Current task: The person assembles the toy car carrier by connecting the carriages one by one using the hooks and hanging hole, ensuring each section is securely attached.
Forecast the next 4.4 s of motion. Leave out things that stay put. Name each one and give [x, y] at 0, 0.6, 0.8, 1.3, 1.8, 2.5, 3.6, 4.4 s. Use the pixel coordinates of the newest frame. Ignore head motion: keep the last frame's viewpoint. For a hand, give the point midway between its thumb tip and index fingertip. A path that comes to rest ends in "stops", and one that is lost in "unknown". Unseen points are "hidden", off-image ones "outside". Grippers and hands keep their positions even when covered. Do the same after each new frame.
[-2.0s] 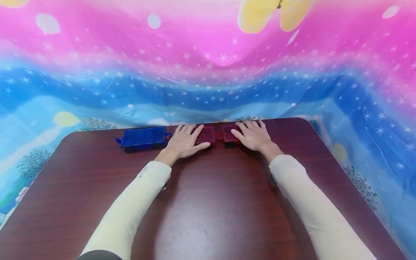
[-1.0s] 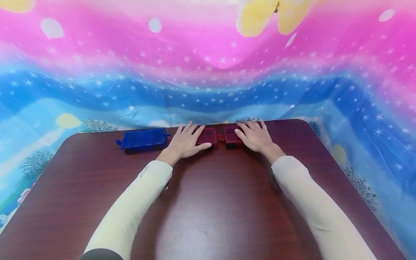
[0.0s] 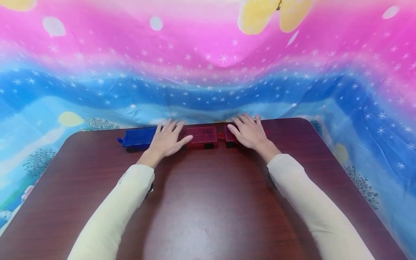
left hand: [190, 128] [177, 128] [172, 129] [161, 130] [150, 132] stops
right hand: [232, 121] [219, 122] [215, 123] unknown

